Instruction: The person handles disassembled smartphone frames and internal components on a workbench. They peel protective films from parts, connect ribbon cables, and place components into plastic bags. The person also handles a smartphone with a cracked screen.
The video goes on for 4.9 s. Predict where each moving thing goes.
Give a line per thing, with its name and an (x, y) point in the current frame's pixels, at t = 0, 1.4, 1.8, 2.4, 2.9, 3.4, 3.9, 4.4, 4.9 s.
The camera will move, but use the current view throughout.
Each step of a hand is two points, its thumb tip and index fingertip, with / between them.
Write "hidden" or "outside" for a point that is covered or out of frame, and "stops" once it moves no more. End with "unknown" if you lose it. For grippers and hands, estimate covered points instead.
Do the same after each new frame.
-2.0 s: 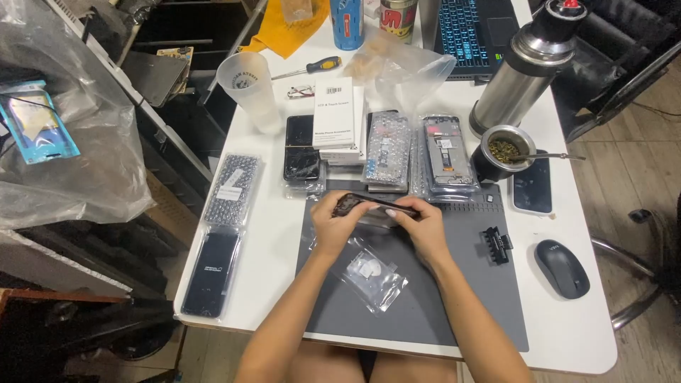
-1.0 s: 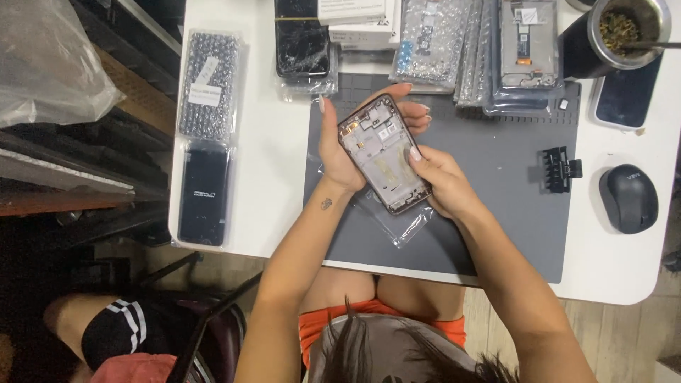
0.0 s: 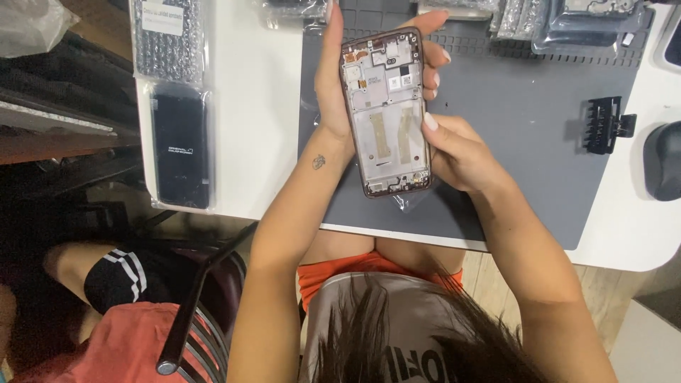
smartphone mid-frame with dark red rim: (386, 112) (360, 81) (383, 81) (427, 101) (431, 105) (339, 36) (363, 44) (369, 48) (384, 62)
left hand: (331, 9)/(445, 18) (288, 18)/outside (311, 32)/outside (436, 50)/(466, 65) (421, 42)/(483, 105) (289, 25)/outside (323, 42)/outside (334, 54)/outside (355, 63)/(444, 19)
right hand: (425, 122)/(397, 134) (428, 110)/(420, 91) (460, 82)/(454, 67) (514, 53)/(505, 47) (520, 51)/(512, 43) (451, 82)/(443, 92) (410, 146)/(403, 136) (407, 167)/(421, 155) (419, 137)/(403, 158)

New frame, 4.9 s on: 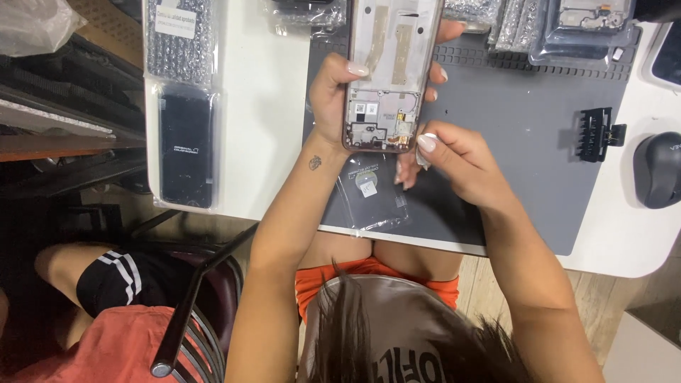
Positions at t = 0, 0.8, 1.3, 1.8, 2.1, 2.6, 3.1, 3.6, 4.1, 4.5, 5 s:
smartphone mid-frame with dark red rim: (389, 70) (382, 76) (378, 77) (378, 79) (382, 80) (377, 71) (386, 69) (378, 62) (432, 62) (451, 70) (458, 62)
small grey pry pick: (422, 159) hidden hidden hidden hidden hidden (411, 153) (384, 166) (475, 104) hidden hidden
left hand: (363, 71)/(446, 32) (373, 84)/(444, 37) (369, 80)/(437, 36) (370, 86)/(438, 37) (371, 89)/(428, 50) (332, 52)/(413, 26) (333, 48)/outside (318, 45)/outside (314, 31)/outside (416, 84)/(455, 51) (427, 97)/(444, 47)
right hand: (422, 142)/(406, 162) (432, 127)/(428, 158) (434, 131)/(431, 164) (428, 130)/(421, 164) (422, 137)/(414, 169) (443, 124)/(443, 161) (428, 143)/(417, 174) (388, 159)/(366, 170) (497, 87)/(467, 124) (534, 86)/(489, 113) (497, 96)/(473, 135)

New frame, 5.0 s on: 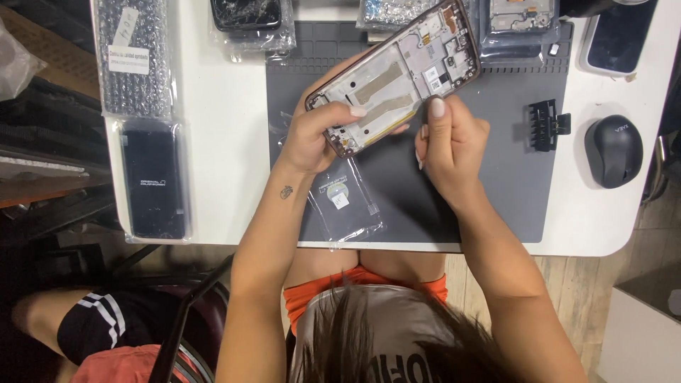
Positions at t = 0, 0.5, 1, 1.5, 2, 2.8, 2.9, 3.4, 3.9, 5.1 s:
left hand: (370, 112)/(380, 66) (364, 114)/(373, 84) (362, 119)/(363, 91) (362, 122)/(362, 94) (360, 122)/(355, 93) (358, 124)/(348, 96) (357, 124)/(348, 97) (358, 129)/(349, 99) (360, 130)/(352, 104) (360, 128)/(342, 107)
right hand: (440, 103)/(426, 141) (404, 117)/(402, 157) (407, 114)/(405, 160) (407, 113)/(405, 159) (397, 118)/(399, 159) (407, 114)/(406, 162) (406, 111)/(405, 161) (397, 117)/(399, 165) (387, 121)/(394, 168) (390, 121)/(397, 168)

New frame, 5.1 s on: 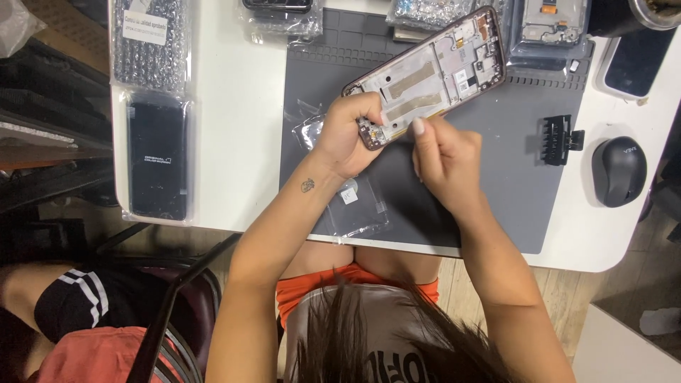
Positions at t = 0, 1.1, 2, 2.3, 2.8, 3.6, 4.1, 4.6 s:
smartphone mid-frame with dark red rim: (426, 79) (425, 77) (427, 75) (425, 76) (425, 76) (429, 76) (423, 68) (408, 54)
left hand: (385, 122)/(370, 98) (382, 124)/(373, 100) (384, 121)/(372, 98) (384, 124)/(367, 102) (385, 126)/(367, 108) (380, 126)/(374, 106) (378, 113)/(377, 81) (363, 100)/(375, 59)
right hand: (418, 118)/(418, 167) (410, 124)/(413, 172) (410, 127)/(413, 166) (415, 122)/(415, 164) (411, 125)/(406, 170) (399, 136)/(400, 178) (502, 102)/(465, 139) (391, 167)/(396, 175)

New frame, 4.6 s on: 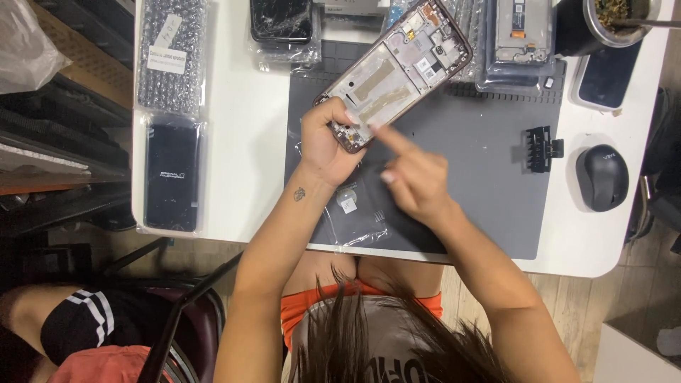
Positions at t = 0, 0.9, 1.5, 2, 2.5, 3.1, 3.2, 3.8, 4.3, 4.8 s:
smartphone mid-frame with dark red rim: (394, 74) (394, 77) (408, 102) (395, 80) (392, 93) (383, 123) (376, 122) (374, 113) (380, 123) (407, 98)
left hand: (357, 114)/(366, 80) (362, 127)/(364, 98) (381, 121)/(386, 96) (330, 65)/(366, 65) (342, 60)/(329, 108) (320, 70)/(352, 54) (329, 73)/(349, 41) (399, 94)/(406, 89) (369, 82)/(415, 116) (361, 100)/(364, 67)
right hand: (383, 171)/(389, 179) (402, 164)/(401, 178) (463, 142)/(434, 169) (392, 132)/(404, 137) (473, 86)/(442, 110) (412, 144)/(409, 122) (399, 151)/(403, 114) (384, 146)/(390, 123) (389, 140)/(381, 125) (428, 115)/(408, 108)

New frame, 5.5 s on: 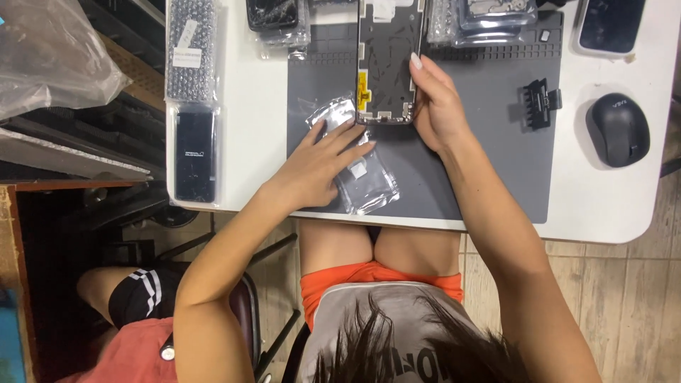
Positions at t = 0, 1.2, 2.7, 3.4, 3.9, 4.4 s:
smartphone mid-frame with dark red rim: (388, 51) (453, 27) (362, 59) (275, 91) (191, 115) (190, 139)
clear plastic bag with sticker: (354, 160) (363, 89) (324, 94) (272, 86) (190, 111) (191, 133)
left hand: (332, 183)/(372, 143) (347, 121)/(333, 63) (364, 116)/(306, 65) (317, 100)/(264, 65) (230, 95)/(148, 78) (229, 130)/(154, 120)
right hand: (412, 60)/(393, 56) (475, 29)/(464, 10) (415, 59)/outside (257, 105)/(251, 87) (387, 80)/(382, 92) (410, 77)/(413, 91)

